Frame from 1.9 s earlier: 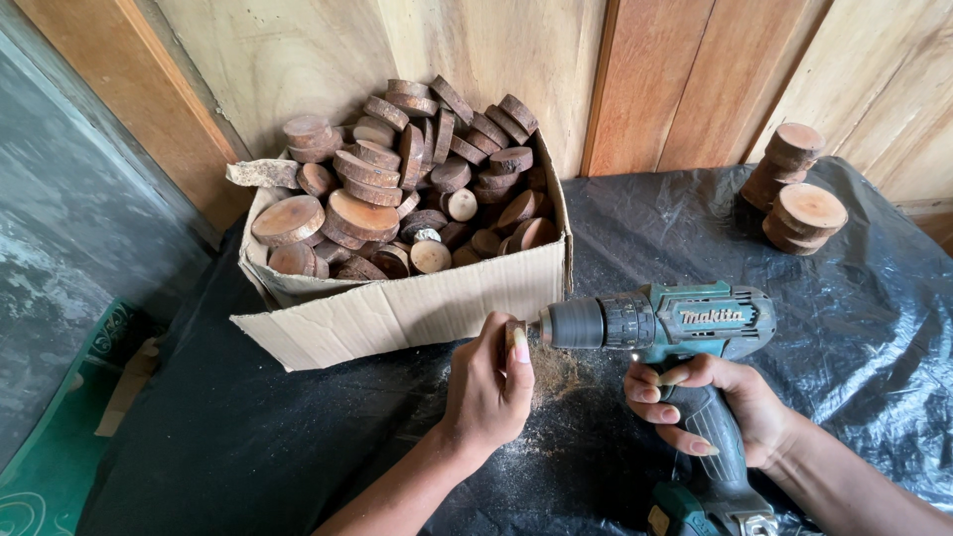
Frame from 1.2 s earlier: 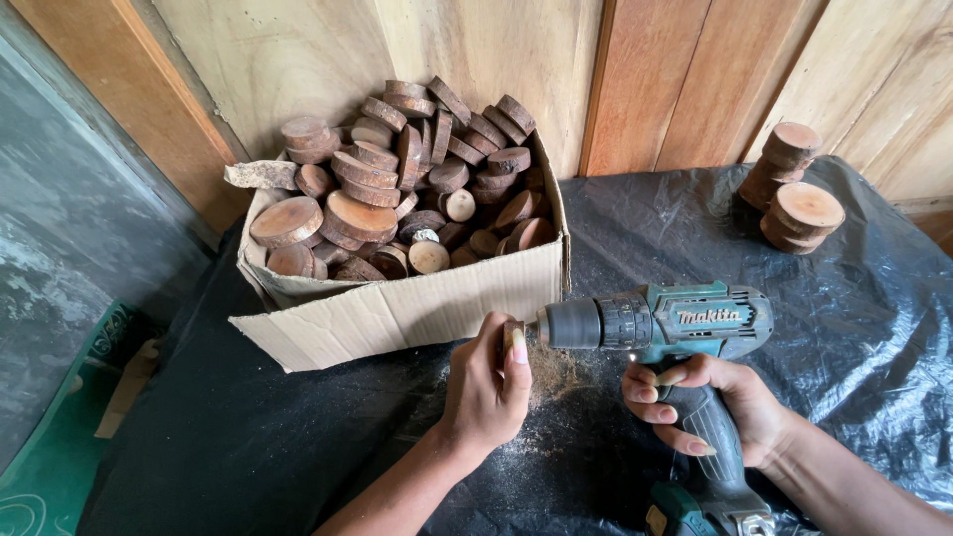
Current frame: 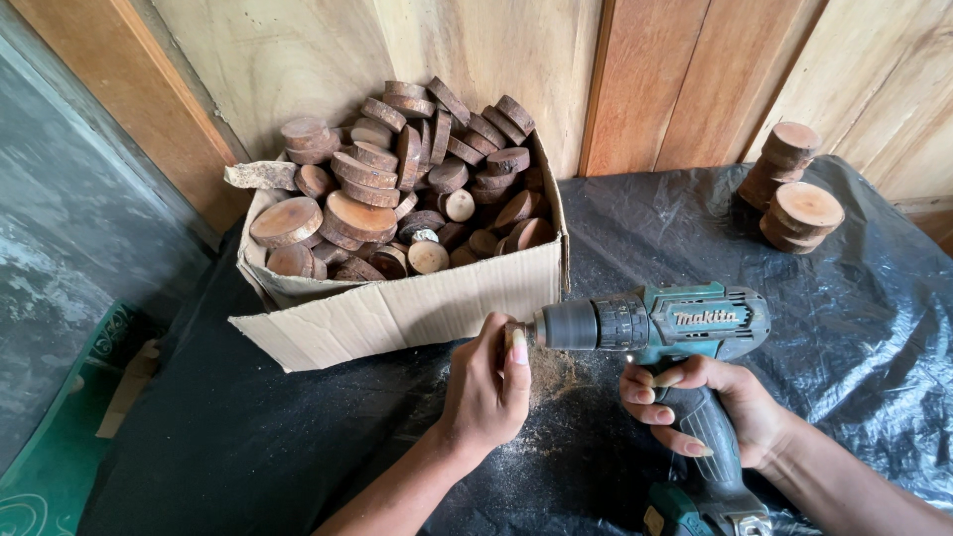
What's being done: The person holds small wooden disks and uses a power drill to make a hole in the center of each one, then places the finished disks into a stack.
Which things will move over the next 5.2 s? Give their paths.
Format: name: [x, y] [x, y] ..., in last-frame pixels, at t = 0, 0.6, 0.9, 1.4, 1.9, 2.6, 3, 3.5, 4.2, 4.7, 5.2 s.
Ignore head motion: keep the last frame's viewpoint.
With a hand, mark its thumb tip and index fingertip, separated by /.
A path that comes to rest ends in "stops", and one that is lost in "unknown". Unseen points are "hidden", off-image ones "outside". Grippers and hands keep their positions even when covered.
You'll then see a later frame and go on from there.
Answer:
left hand: [522, 343]/[520, 358] [522, 339]/[524, 348] [514, 336]/[519, 346] [508, 335]/[513, 346] [526, 341]/[526, 351] [504, 333]/[508, 348] [520, 340]/[518, 354] [512, 338]/[517, 348] [500, 337]/[508, 346] [516, 338]/[517, 349] [523, 341]/[521, 350]

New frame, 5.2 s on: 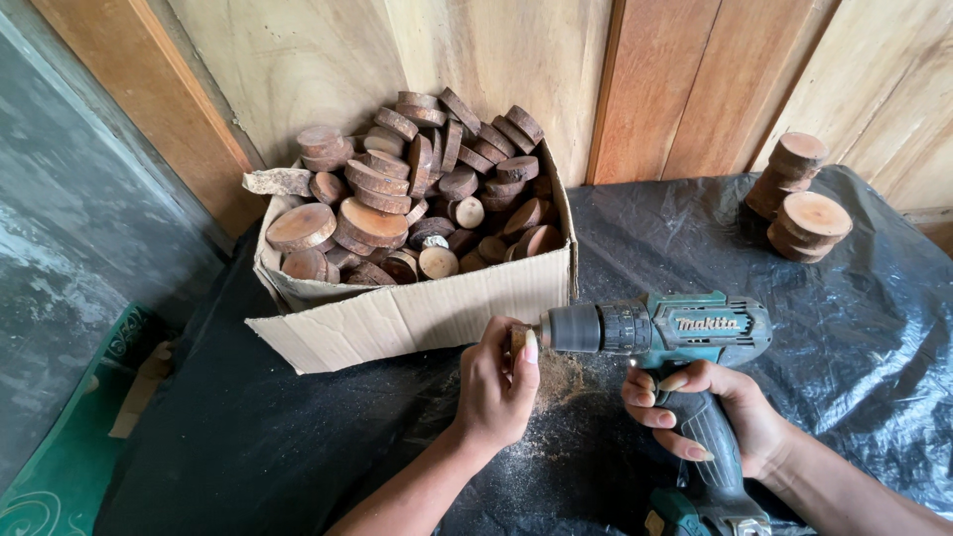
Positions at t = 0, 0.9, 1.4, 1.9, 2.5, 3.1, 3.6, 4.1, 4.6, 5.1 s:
teal Makita cordless drill: [688, 344] [702, 345] [703, 344] [672, 339] [644, 344] [633, 356] [647, 370] [682, 420] stops
wooden disk with dark center spot: [520, 345] [508, 340] [496, 335] [510, 342] [521, 340] [514, 343] [515, 346] [535, 356] [537, 352] [550, 351]
left hand: [532, 345]/[530, 355] [513, 335]/[517, 348] [510, 336]/[505, 325] [549, 343]/[498, 304] [556, 343]/[508, 308] [552, 342]/[500, 311] [555, 341]/[504, 314] [576, 356]/[525, 328] [573, 368]/[527, 318] [519, 332]/[553, 368]
right hand: [674, 387]/[654, 389] [688, 387]/[660, 391] [692, 383]/[656, 380] [670, 379]/[635, 380] [654, 372]/[628, 390] [644, 363]/[622, 395] [654, 377]/[643, 387] [652, 368]/[671, 378] [587, 298]/[617, 323] [556, 366]/[545, 299]

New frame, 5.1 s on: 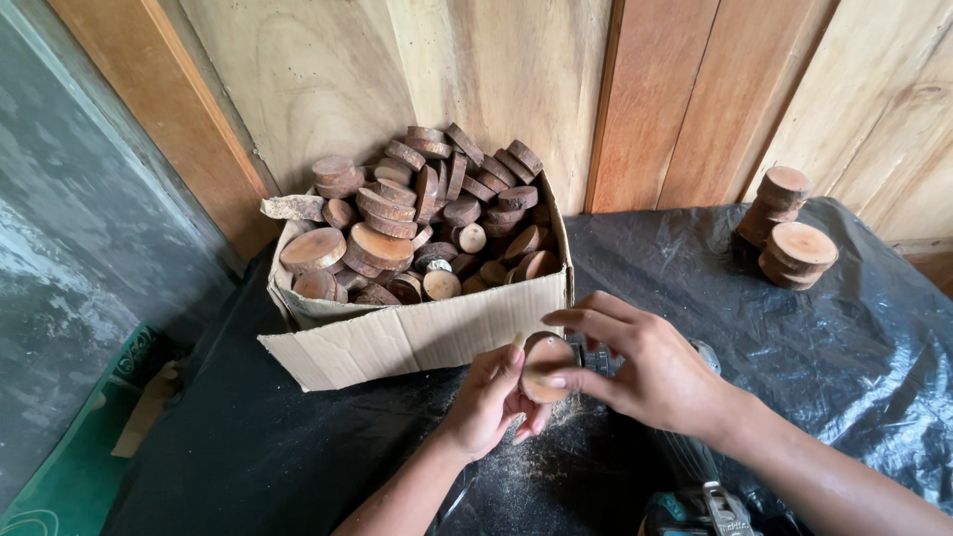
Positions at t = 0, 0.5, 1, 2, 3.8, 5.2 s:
wooden disk with dark center spot: [548, 371] [543, 373] [538, 374] [569, 353] [826, 156] [816, 157]
left hand: [519, 352]/[551, 388] [517, 348]/[566, 371] [520, 347]/[557, 368] [529, 366]/[553, 338] unknown
right hand: [553, 385]/[543, 321] [572, 315]/[555, 299] [554, 356]/[542, 331] [545, 398]/[537, 315] [769, 181]/[799, 167] [754, 212]/[805, 162]

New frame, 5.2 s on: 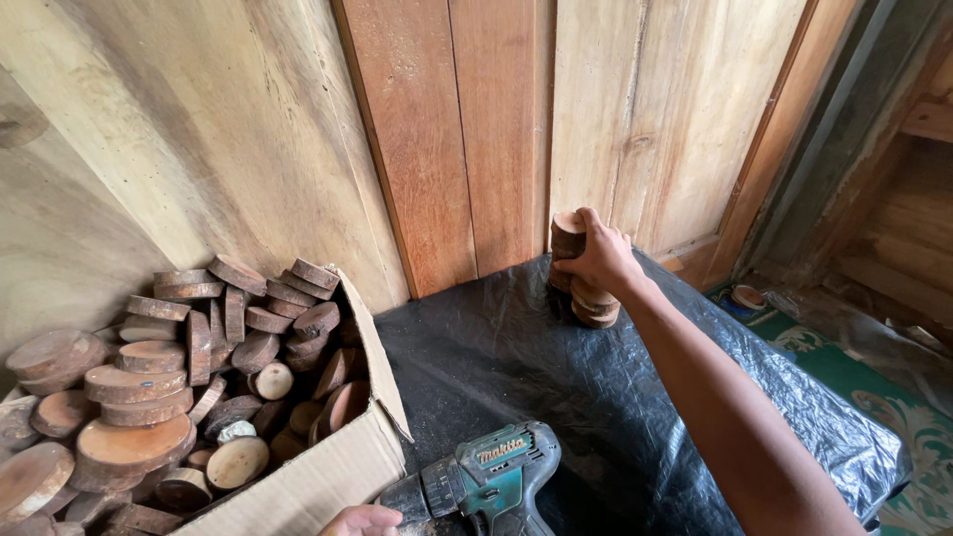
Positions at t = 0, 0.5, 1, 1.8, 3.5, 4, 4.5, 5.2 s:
wooden disk with gray blotches: [334, 372] [334, 372] [334, 372] [334, 372] [334, 372] [334, 366] [270, 469] outside
right hand: [555, 265]/[578, 215] [559, 267]/[581, 213] [555, 271]/[590, 202] [490, 523]/[571, 502] unknown

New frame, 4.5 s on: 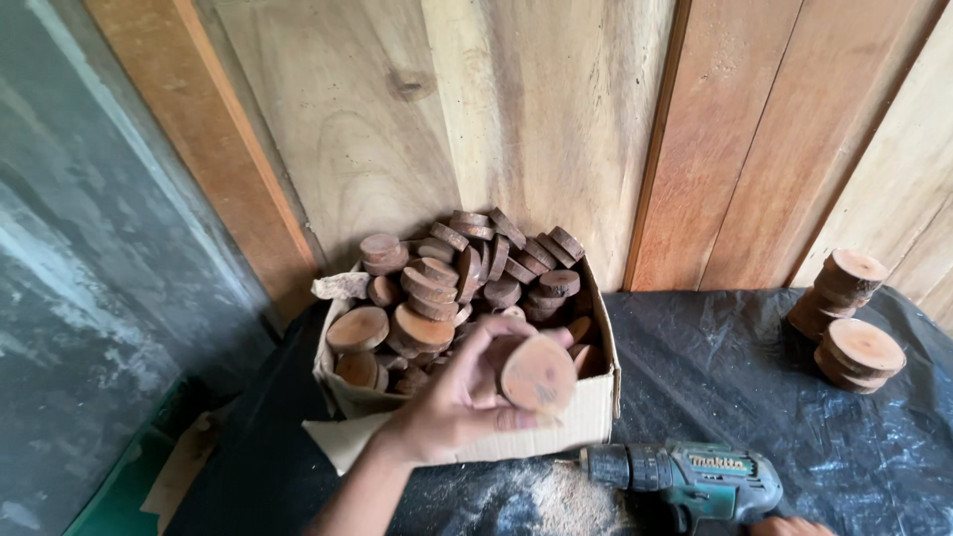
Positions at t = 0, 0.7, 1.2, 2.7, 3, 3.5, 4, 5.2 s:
teal Makita cordless drill: [706, 494] [706, 494] [704, 489] [833, 470] [802, 488] [746, 480] [732, 460] [736, 464]
wooden disk with gray blotches: [538, 377] [576, 479] [562, 468] [540, 466] stops
left hand: [534, 420]/[532, 342] [566, 517]/[579, 427] [555, 487]/[570, 430] [514, 428]/[565, 437] [515, 432]/[565, 422] [518, 428]/[566, 425] [515, 427]/[570, 429] [512, 424]/[578, 452]
right hand: [749, 526]/outside outside [705, 535]/outside [826, 493]/[752, 486] [799, 526]/[723, 516] [734, 516]/[679, 512] [721, 491]/[673, 495] [729, 500]/[678, 497]

